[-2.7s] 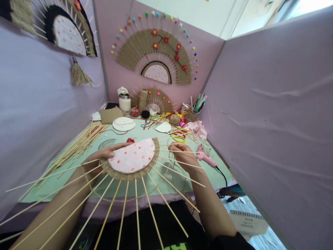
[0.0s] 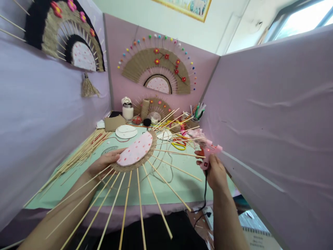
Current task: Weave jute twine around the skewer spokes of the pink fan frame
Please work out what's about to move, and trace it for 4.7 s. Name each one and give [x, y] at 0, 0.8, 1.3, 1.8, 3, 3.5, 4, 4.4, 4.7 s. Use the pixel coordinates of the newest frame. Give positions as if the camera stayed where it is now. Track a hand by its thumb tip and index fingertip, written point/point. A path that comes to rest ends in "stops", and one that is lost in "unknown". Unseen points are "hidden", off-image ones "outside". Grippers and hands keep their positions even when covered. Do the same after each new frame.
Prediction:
pink fan frame with skewer spokes: [136, 151] [148, 162] [149, 164] stops
pink hot glue gun: [208, 151] [196, 153] [194, 156] stops
left hand: [121, 156]/[132, 149] [131, 170]/[145, 160] [131, 172]/[146, 162] stops
right hand: [210, 153]/[200, 152] [199, 154]/[186, 155] [196, 156]/[186, 156] [197, 155]/[188, 155] [196, 156]/[188, 158] stops

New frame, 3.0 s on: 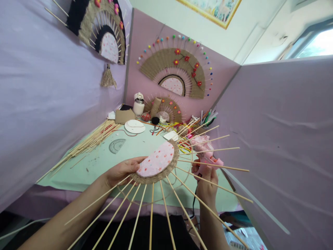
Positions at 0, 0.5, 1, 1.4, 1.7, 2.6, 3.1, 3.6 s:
pink fan frame with skewer spokes: [157, 162] [158, 163] [157, 162] [158, 162] [158, 162] [158, 164] [155, 156] [150, 153]
pink hot glue gun: [208, 162] [208, 163] [208, 162] [208, 162] [208, 162] [208, 165] [211, 171] [220, 174]
left hand: [141, 167]/[154, 160] [141, 167]/[155, 161] [142, 167]/[155, 161] [142, 167]/[155, 161] [142, 167]/[155, 161] [141, 167]/[154, 161] [138, 157]/[149, 152] [135, 151]/[143, 149]
right hand: [208, 163]/[197, 162] [208, 161]/[197, 163] [208, 162]/[198, 163] [209, 163]/[198, 164] [208, 162]/[198, 163] [206, 163]/[196, 165] [210, 171]/[213, 171] [185, 154]/[183, 143]

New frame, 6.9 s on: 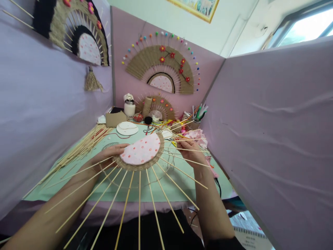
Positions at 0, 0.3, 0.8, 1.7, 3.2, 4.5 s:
pink fan frame with skewer spokes: [142, 151] [142, 154] [143, 155] [143, 154] [144, 156] [162, 151]
left hand: [126, 151]/[133, 148] [128, 153]/[135, 150] [128, 154]/[135, 151] [130, 155]/[136, 153] [133, 156]/[138, 155] [155, 133]/[151, 137]
right hand: [180, 141]/[179, 142] [176, 142]/[178, 145] [174, 143]/[179, 148] [176, 143]/[175, 146] [177, 144]/[175, 143] [169, 148]/[160, 145]

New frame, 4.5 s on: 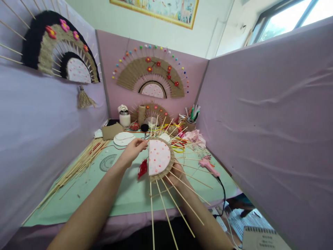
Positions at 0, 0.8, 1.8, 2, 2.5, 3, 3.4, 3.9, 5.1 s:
pink fan frame with skewer spokes: [159, 158] [142, 158] [144, 159] [145, 161] [148, 165] stops
pink hot glue gun: [208, 165] [205, 162] [211, 143] [213, 138] [165, 139] [163, 139] stops
left hand: [149, 141]/[147, 144] [142, 139]/[139, 132] [144, 141]/[143, 141] [147, 144]/[147, 142] [148, 147]/[150, 144] stops
right hand: [165, 153]/[156, 151] [207, 163]/[205, 162] unknown

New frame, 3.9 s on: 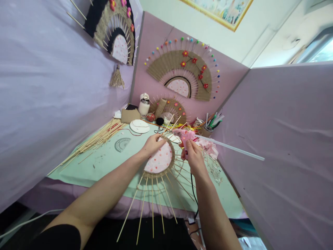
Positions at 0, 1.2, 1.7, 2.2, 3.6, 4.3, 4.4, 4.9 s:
pink hot glue gun: [186, 137] [186, 137] [186, 136] [186, 136] [207, 140] [209, 172] [209, 172] [213, 174]
jute twine strand: [179, 163] [179, 163] [179, 163] [179, 163] [179, 163] [179, 163] [179, 163] [186, 171]
left hand: [165, 140]/[166, 139] [165, 140]/[166, 138] [165, 140]/[166, 139] [165, 140]/[167, 139] [165, 140]/[165, 137] [165, 138]/[162, 134] [167, 139]/[164, 135] [171, 140]/[169, 132]
right hand: [187, 138]/[182, 146] [187, 139]/[183, 146] [187, 138]/[183, 146] [187, 139]/[183, 146] [210, 142]/[203, 148] [211, 174]/[211, 172] [213, 171]/[214, 168] [173, 139]/[170, 134]

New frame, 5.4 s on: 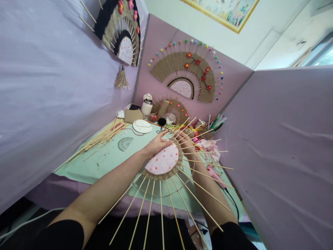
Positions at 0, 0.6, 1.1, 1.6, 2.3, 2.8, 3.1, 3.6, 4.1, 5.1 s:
pink fan frame with skewer spokes: [164, 160] [164, 160] [163, 160] [162, 163] [162, 162] [161, 161] [162, 161] [159, 157] [161, 145] [181, 150]
pink hot glue gun: [215, 176] [215, 176] [215, 176] [215, 176] [215, 176] [215, 176] [215, 176] [216, 173] [272, 173] outside
left hand: [175, 141]/[168, 131] [176, 142]/[172, 133] [175, 142]/[174, 138] [171, 142]/[176, 139] [171, 143]/[175, 134] [170, 142]/[173, 133] [171, 141]/[172, 133] [168, 137]/[167, 131] [175, 124]/[176, 115] [200, 128]/[199, 119]
right hand: [175, 134]/[175, 135] [178, 133]/[177, 135] [175, 134]/[175, 138] [168, 131]/[170, 134] [168, 130]/[169, 133] [203, 162]/[201, 159] [212, 186]/[211, 178] [213, 176]/[214, 172] [250, 176]/[238, 173] [270, 143]/[242, 147]

